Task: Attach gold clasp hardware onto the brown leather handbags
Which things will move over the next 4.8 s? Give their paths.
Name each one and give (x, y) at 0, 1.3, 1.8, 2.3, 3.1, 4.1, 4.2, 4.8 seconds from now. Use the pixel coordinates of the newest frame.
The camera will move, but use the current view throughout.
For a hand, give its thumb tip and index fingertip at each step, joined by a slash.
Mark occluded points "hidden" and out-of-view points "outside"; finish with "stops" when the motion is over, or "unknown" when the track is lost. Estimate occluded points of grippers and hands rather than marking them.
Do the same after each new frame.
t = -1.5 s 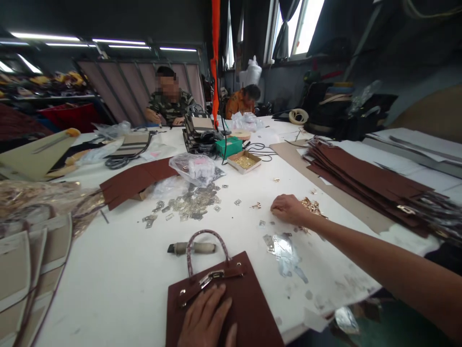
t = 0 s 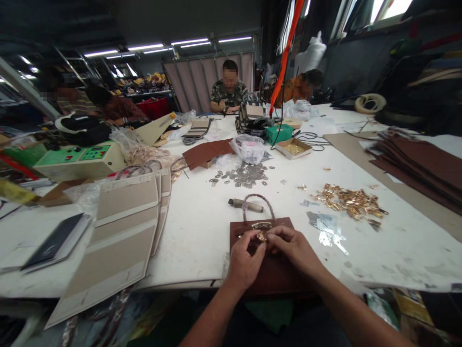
brown leather handbag with straps: (269, 262) (269, 262) (269, 262) (269, 262) (267, 260) (269, 249) stops
small gold clasp: (261, 238) hidden hidden (258, 247) (269, 240) (274, 223) (271, 223) (268, 225)

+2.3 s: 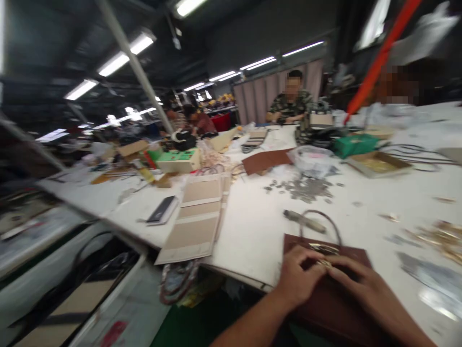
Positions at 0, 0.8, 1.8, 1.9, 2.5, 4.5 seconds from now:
brown leather handbag with straps: (328, 289) (335, 282) (338, 271) (336, 270) (332, 270) (312, 295)
small gold clasp: (324, 263) (339, 261) (347, 245) (343, 244) (338, 245) hidden
left hand: (331, 270)/(330, 261) (312, 246)/(288, 218) (303, 228)/(324, 239) (301, 226)/(324, 238) (302, 227)/(324, 239) (290, 232)/(309, 243)
right hand: (331, 270)/(329, 265) (345, 257)/(340, 262) (352, 248)/(340, 239) (348, 247)/(339, 239) (344, 250)/(332, 241) unknown

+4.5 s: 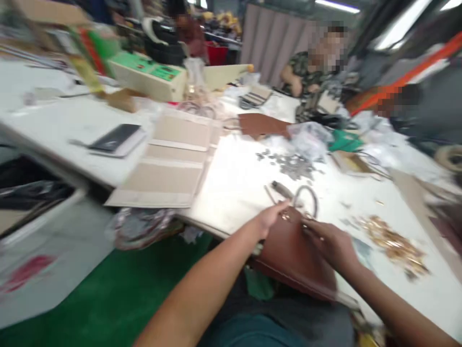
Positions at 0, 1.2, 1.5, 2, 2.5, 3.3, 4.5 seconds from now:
brown leather handbag with straps: (296, 255) (311, 237) (310, 237) (308, 237) (309, 235) (309, 237) (311, 240)
left hand: (288, 201)/(302, 213) (298, 200)/(313, 212) (299, 201)/(314, 211) (299, 203)/(314, 212) (297, 203)/(311, 212) stops

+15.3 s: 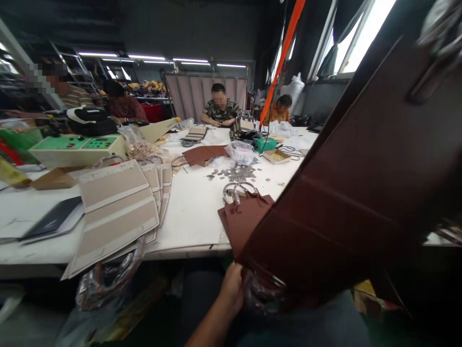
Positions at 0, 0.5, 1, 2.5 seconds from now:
stack of brown leather bag panels: (249, 227) (249, 227) (249, 227) (247, 240)
bunch of brown leather panels with handles: (361, 183) (270, 240) (258, 250) (261, 226)
left hand: (246, 254)/(250, 251) (239, 246)/(245, 240) (220, 244)/(230, 234) (242, 243)/(222, 232)

